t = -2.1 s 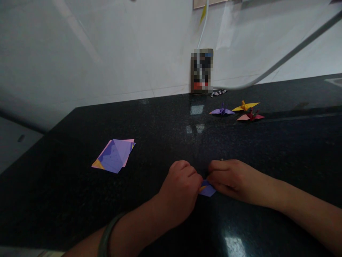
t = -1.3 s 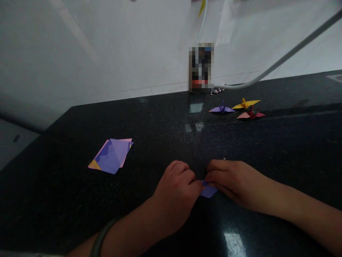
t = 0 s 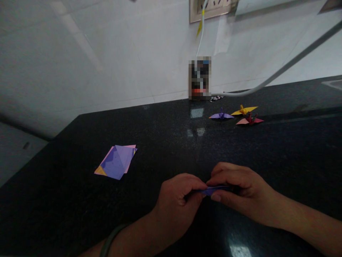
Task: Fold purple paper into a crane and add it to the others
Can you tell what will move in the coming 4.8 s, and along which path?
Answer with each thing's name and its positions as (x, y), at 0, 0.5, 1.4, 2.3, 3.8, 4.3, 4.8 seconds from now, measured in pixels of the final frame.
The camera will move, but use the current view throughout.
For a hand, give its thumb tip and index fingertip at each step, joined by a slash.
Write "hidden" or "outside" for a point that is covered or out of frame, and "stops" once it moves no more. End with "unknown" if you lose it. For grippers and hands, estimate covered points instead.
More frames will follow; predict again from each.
left hand: (202, 193)/(211, 191) (206, 193)/(209, 191) (210, 194)/(210, 193) (210, 195)/(210, 195) (209, 193)/(207, 193) (203, 185)/(208, 196) (209, 191)/(208, 196)
right hand: (213, 195)/(209, 193) (214, 195)/(209, 194) (218, 197)/(211, 196) (217, 195)/(215, 200) (218, 193)/(216, 197) (217, 192)/(220, 199) (216, 195)/(218, 200)

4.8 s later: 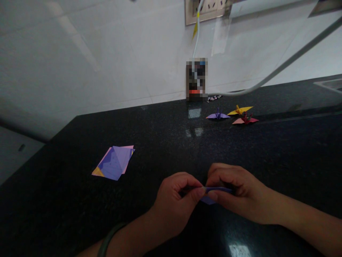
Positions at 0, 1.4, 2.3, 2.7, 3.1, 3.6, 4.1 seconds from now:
partly folded purple origami paper: (207, 193) (201, 180) (200, 182) (200, 183) (200, 188) (208, 197) (205, 186)
left hand: (204, 189)/(204, 194) (198, 177)/(195, 173) (205, 187)/(202, 183) (206, 190)/(203, 185) (208, 194)/(206, 193) (211, 201)/(208, 199) (204, 192)/(206, 186)
right hand: (211, 193)/(213, 197) (215, 182)/(205, 183) (211, 185)/(205, 185) (210, 184)/(202, 184) (207, 185)/(212, 193) (206, 189)/(216, 202) (211, 182)/(207, 182)

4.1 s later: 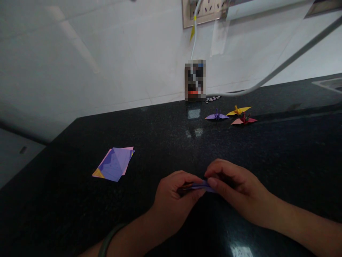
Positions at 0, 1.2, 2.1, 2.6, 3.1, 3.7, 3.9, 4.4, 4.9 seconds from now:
partly folded purple origami paper: (204, 186) (204, 188) (206, 191) (206, 185) (208, 189) (208, 195) (204, 171) (197, 175) (207, 177)
left hand: (203, 192)/(205, 186) (202, 191)/(204, 188) (205, 193)/(207, 192) (200, 189)/(205, 186) (204, 192)/(209, 191) (202, 195)/(212, 201) (203, 190)/(187, 159) (202, 185)/(207, 192) (193, 173)/(195, 176)
right hand: (210, 182)/(206, 183) (214, 188)/(205, 190) (218, 188)/(207, 192) (215, 186)/(209, 184) (216, 195)/(206, 190) (218, 194)/(208, 200) (221, 180)/(211, 178) (215, 202)/(201, 194) (221, 155)/(218, 153)

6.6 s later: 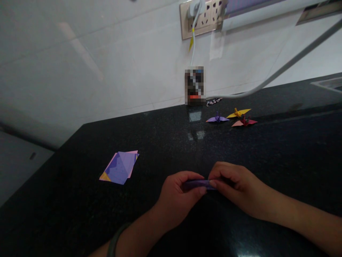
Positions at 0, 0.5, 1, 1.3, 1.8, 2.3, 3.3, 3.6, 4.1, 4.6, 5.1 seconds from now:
partly folded purple origami paper: (204, 184) (204, 183) (206, 184) (205, 185) (206, 189) (207, 189) (204, 180) (212, 192) (205, 180) (200, 179) (194, 154)
left hand: (207, 189)/(205, 182) (204, 188)/(207, 185) (205, 186)/(206, 188) (205, 185)/(209, 185) (208, 188)/(212, 192) (206, 189)/(208, 195) (197, 176)/(197, 182) (211, 195)/(207, 198) (212, 190)/(209, 187) (204, 182)/(201, 177) (195, 152)/(195, 151)
right hand: (213, 183)/(212, 189) (216, 187)/(209, 188) (213, 184)/(208, 188) (210, 180)/(210, 189) (209, 188)/(213, 195) (212, 192)/(207, 190) (211, 173)/(216, 183) (214, 168)/(209, 166) (208, 179)/(210, 186) (210, 178)/(206, 183) (204, 154)/(197, 154)

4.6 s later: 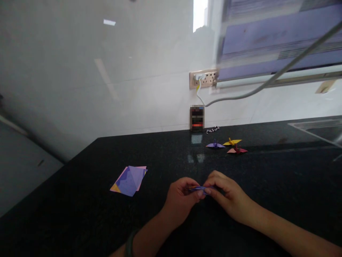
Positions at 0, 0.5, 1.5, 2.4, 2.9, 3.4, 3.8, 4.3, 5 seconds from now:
partly folded purple origami paper: (201, 189) (197, 170) (201, 178) (199, 171) (202, 172) (198, 172) (201, 176) stops
left hand: (204, 192)/(202, 189) (198, 169)/(198, 168) (197, 173)/(201, 177) (191, 169)/(193, 170) (197, 173)/(196, 175) (196, 172)/(198, 176) (202, 177)/(203, 179) (205, 180)/(203, 181) (203, 179)/(203, 184)
right hand: (209, 189)/(205, 193) (204, 171)/(199, 171) (207, 176)/(207, 182) (209, 170)/(211, 180) (211, 166)/(212, 175) (204, 176)/(204, 181) (205, 176)/(206, 178) (208, 179)/(206, 180) (206, 179)/(206, 183)

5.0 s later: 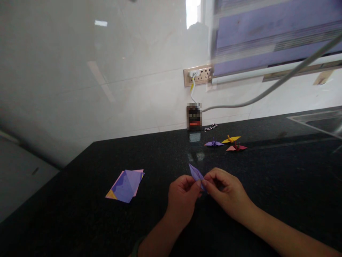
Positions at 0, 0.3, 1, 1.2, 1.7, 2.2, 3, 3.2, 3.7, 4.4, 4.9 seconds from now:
left hand: (202, 182)/(202, 187) (202, 183)/(203, 188) (200, 182)/(205, 182) (199, 182)/(204, 181) (199, 184)/(204, 181) (199, 185)/(203, 182) (197, 179)/(200, 182) (197, 178)/(198, 183) (200, 180)/(196, 178) (201, 181)/(202, 182) (200, 183)/(200, 185)
right hand: (205, 181)/(206, 186) (207, 185)/(206, 189) (207, 185)/(200, 184) (206, 185)/(200, 183) (206, 185)/(202, 182) (206, 186)/(202, 182) (203, 184)/(203, 190) (201, 183)/(201, 186) (202, 179)/(201, 186) (203, 178)/(204, 177) (202, 181)/(200, 180)

